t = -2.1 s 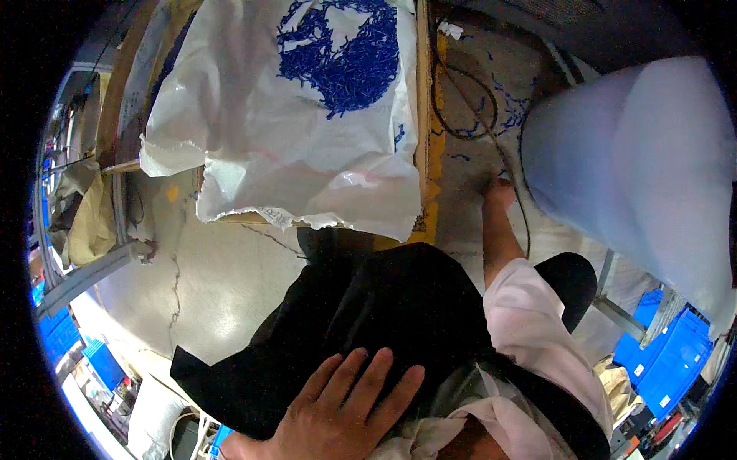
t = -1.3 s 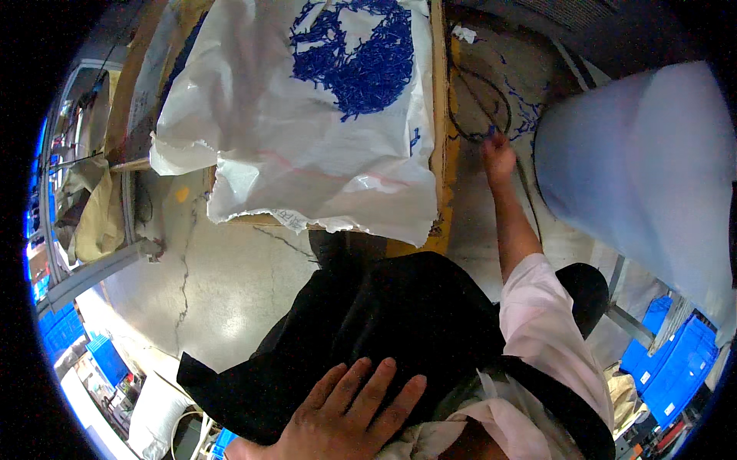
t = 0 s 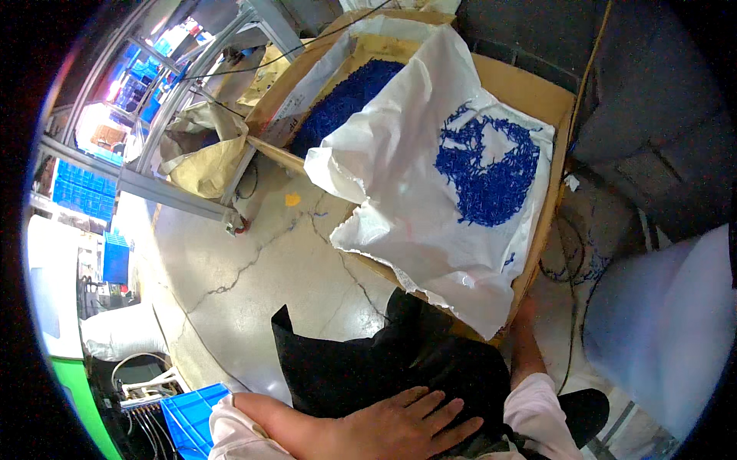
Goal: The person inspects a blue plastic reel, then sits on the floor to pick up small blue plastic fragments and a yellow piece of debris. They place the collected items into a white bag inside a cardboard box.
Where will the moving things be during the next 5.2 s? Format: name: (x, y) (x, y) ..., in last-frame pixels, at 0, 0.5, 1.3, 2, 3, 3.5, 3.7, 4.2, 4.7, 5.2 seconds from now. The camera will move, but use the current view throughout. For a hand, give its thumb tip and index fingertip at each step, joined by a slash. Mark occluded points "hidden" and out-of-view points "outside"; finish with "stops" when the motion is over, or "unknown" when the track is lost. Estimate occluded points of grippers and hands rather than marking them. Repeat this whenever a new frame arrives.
large cardboard box lined with white bag: (409, 161) (409, 161) (415, 145) (407, 160) (405, 166) (408, 161) (404, 161) (405, 160) (412, 159) (419, 174)
left hand: (438, 444)/(477, 423) (435, 448)/(480, 428) (310, 167)/(315, 151) (296, 193)/(297, 184) (277, 241)/(279, 233) (285, 234)/(283, 233) (281, 234)/(281, 234) (287, 235)/(284, 231) (295, 232)/(291, 229) (298, 234)/(277, 220)
right hand: (516, 297)/(523, 293) (540, 278)/(545, 273) (471, 286)/(477, 265) (464, 298)/(467, 269) (460, 297)/(443, 277) (457, 300)/(445, 278) (453, 302)/(442, 280) (453, 305)/(440, 284) (451, 314)/(446, 285) (605, 283)/(605, 280)

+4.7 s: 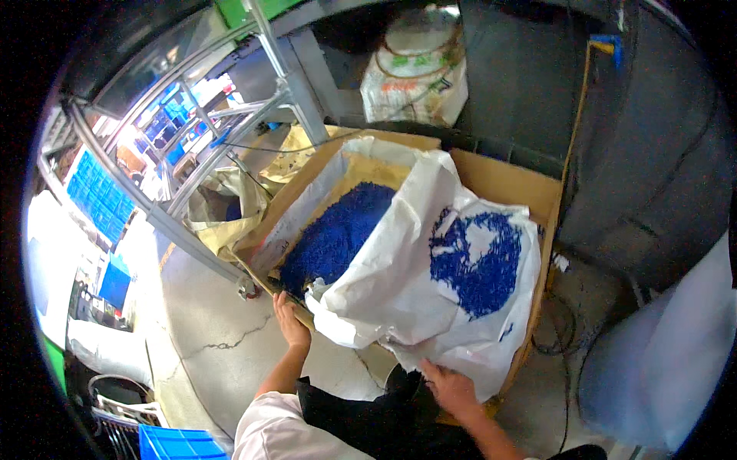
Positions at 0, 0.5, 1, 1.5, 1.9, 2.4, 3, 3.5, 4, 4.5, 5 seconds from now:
large cardboard box lined with white bag: (403, 253) (408, 267) (397, 266) (397, 266) (397, 266) (397, 266) (397, 266) (410, 257) (410, 251) (486, 260) (486, 260)
left hand: (297, 308)/(293, 304) (300, 310)/(282, 295) (324, 393)/(310, 365) (343, 400)/(333, 382) (332, 403)/(324, 390) (318, 389)/(316, 383) (271, 338)/(280, 330) (286, 299)/(299, 296) (296, 287)/(304, 285) (282, 269)/(272, 259) (464, 398)/(493, 376)
right hand: (432, 386)/(428, 361) (580, 347)/(581, 345) (541, 341)/(544, 337) (538, 354)/(547, 337) (537, 361)/(543, 353) (581, 262)/(580, 258) (583, 285)/(583, 287) (509, 314)/(523, 298) (502, 322)/(512, 316) (547, 314)/(550, 310) (571, 322)/(579, 312)

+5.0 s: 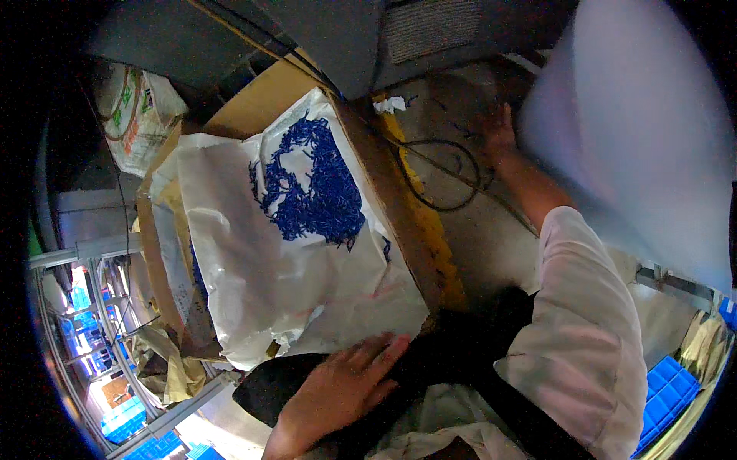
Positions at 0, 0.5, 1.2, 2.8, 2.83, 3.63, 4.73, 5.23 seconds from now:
handful of small blue plastic fragments: (495, 152) (496, 155) (491, 156) (318, 160) (281, 192) hidden hidden hidden
left hand: (386, 387)/(397, 343) (391, 395)/(407, 348) (391, 394)/(407, 348) (383, 403)/(398, 361) (384, 401)/(400, 359) (397, 395)/(422, 356) (393, 388)/(418, 352) (388, 389)/(417, 351)
right hand: (481, 135)/(482, 118) (498, 163)/(494, 151) (482, 176)/(487, 143) (316, 161)/(308, 156) (307, 178)/(300, 168) (486, 179)/(488, 154) (494, 163)/(493, 152) (470, 157)/(470, 145)

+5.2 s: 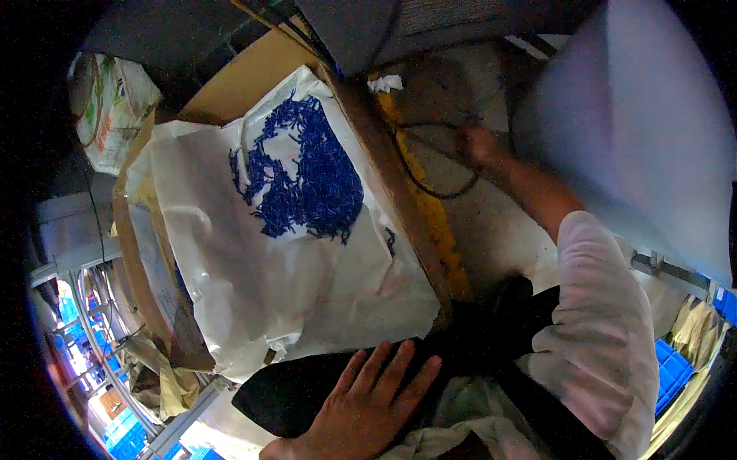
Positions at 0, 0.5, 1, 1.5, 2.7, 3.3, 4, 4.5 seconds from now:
small bunch of blue plastic fragments: (466, 129) (472, 105) (464, 113) (354, 105) hidden hidden hidden hidden
pinch of blue plastic fragments: hidden hidden hidden hidden (397, 132) (394, 112) (326, 148) hidden
left hand: (408, 403)/(439, 361) (393, 393)/(421, 352) (401, 393)/(423, 348) (405, 395)/(428, 355) (402, 402)/(423, 354) (401, 400)/(429, 357) (403, 397)/(428, 351) (405, 397)/(407, 346)
right hand: (464, 141)/(463, 129) (466, 113)/(464, 101) (467, 123)/(458, 112) (374, 107)/(361, 88) (400, 142)/(396, 136) (396, 115)/(388, 117) (337, 157)/(330, 144) (439, 95)/(431, 83)

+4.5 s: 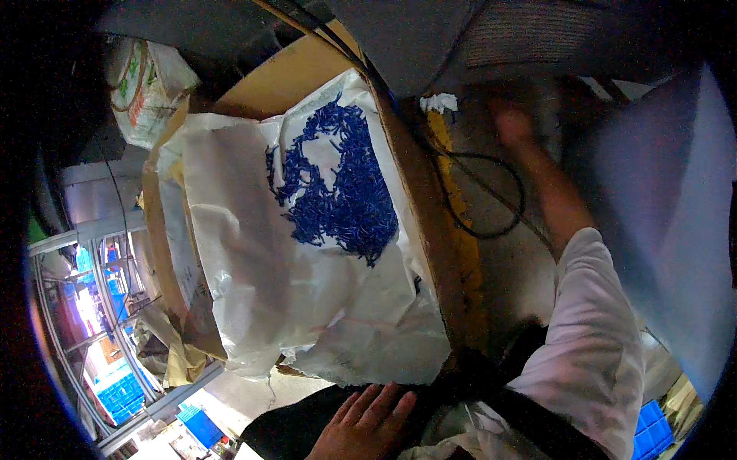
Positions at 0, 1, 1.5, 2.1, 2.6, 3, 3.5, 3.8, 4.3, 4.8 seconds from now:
few blue plastic fragments: hidden (470, 128) (466, 129) (463, 124) (408, 133) hidden hidden hidden hidden hidden
left hand: (399, 434)/(414, 393) (405, 443)/(402, 398) (400, 443)/(398, 400) (400, 449)/(395, 409) (400, 446)/(401, 409) unknown
right hand: (500, 118)/(494, 103) (478, 111)/(475, 94) (471, 137)/(468, 115) (468, 137)/(461, 121) (392, 157)/(392, 134) (483, 104)/(492, 95) (552, 121)/(561, 110) (546, 118)/(545, 103) (559, 116)/(569, 104) (553, 122)/(554, 105)

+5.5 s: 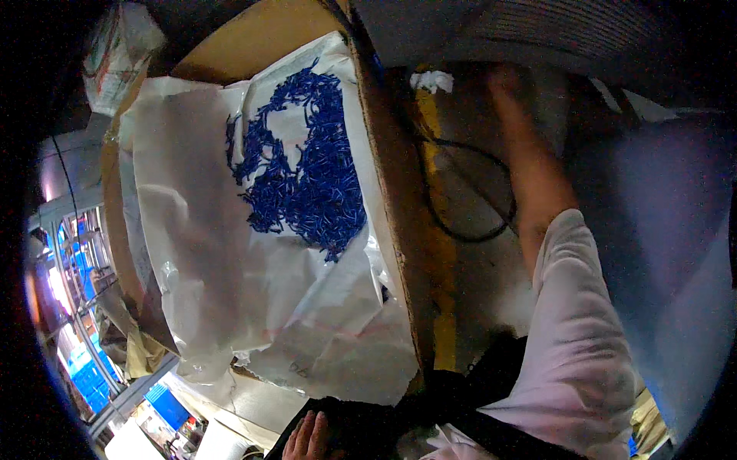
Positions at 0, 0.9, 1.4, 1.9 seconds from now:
right hand: (488, 70)/(493, 62) (314, 210)/(312, 179) (539, 449)/(539, 426) outside

